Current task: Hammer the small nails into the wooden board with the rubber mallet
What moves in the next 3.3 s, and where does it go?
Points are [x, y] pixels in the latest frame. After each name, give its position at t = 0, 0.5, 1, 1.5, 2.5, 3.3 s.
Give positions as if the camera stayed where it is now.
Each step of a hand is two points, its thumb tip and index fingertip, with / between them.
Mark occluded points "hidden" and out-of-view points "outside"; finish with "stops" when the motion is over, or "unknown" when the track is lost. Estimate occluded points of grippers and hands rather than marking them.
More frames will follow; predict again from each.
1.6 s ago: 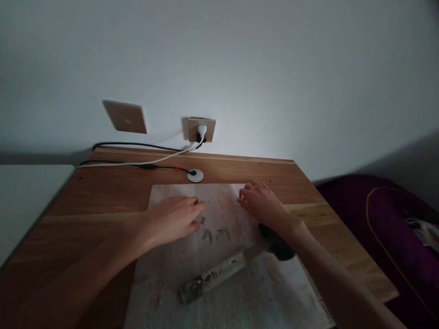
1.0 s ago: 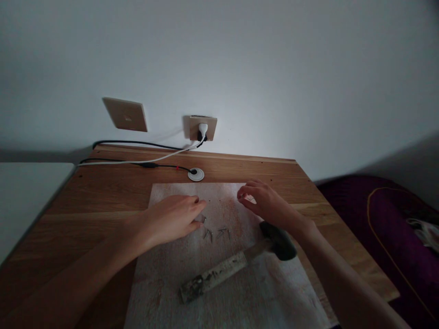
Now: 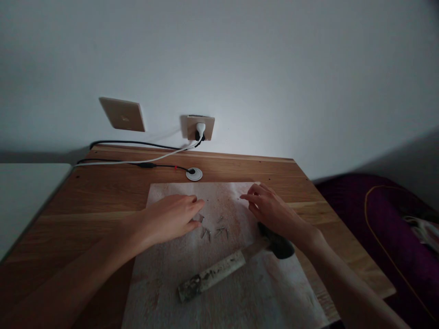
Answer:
pale wooden board: [216, 249] [216, 249] [216, 249] [216, 249] [216, 249] [220, 260]
left hand: [195, 222]/[196, 218] [195, 222]/[195, 219] [195, 223]/[196, 218] [195, 223]/[195, 219] [196, 202]/[197, 210] [123, 269]/[135, 240]
right hand: [251, 203]/[237, 203] [252, 195]/[251, 199] [245, 199]/[249, 198] [249, 196]/[246, 197] [304, 253]/[304, 270] [297, 263]/[291, 252]

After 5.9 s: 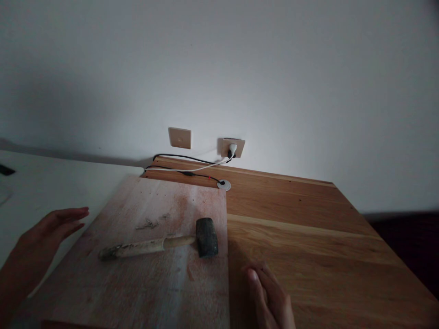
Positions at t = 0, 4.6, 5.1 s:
left hand: [79, 218]/[84, 214] [233, 234]/[235, 238] [233, 233]/[235, 239]

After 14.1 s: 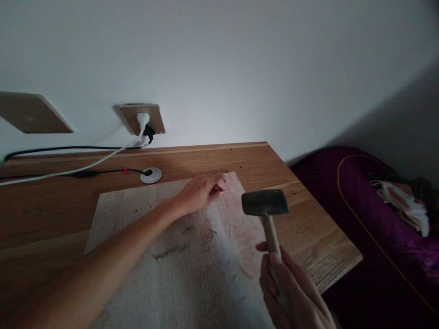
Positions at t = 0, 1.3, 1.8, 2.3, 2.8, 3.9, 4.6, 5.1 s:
rubber mallet with worn handle: [271, 233] [254, 208] [256, 211] [251, 235] [251, 235] [253, 235] [254, 235] [245, 221]
small metal nail: [189, 229] [189, 229] [189, 229] [189, 229] hidden [210, 190] stops
left hand: [220, 191]/[227, 186] [221, 193]/[229, 175] [220, 193]/[229, 177] [214, 191]/[215, 192] [188, 227]/[192, 238] [206, 191]/[213, 192] [207, 194]/[213, 196] [207, 193]/[216, 183]
right hand: [266, 251]/[257, 247] [252, 218]/[249, 221] [253, 223]/[250, 223] [252, 250]/[246, 245] [252, 250]/[246, 244] [253, 247]/[248, 243] [254, 247]/[250, 242] [243, 235]/[240, 231]

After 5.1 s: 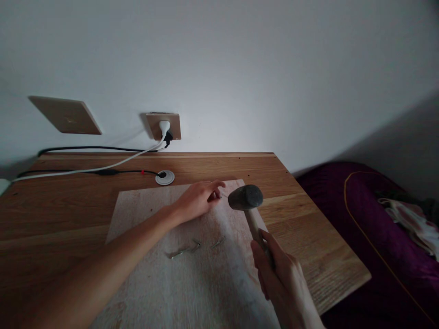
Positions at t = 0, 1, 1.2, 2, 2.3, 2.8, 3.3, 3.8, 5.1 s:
rubber mallet with worn handle: [254, 228] [247, 219] [248, 220] [244, 218] [243, 219] [241, 219] [242, 219] [242, 219] [248, 225]
right hand: [254, 240]/[249, 237] [245, 231]/[241, 227] [246, 231]/[242, 230] [242, 231]/[237, 228] [242, 231]/[237, 228] [240, 231]/[236, 228] [241, 232]/[236, 227] [240, 232]/[236, 229] [247, 238]/[242, 235]

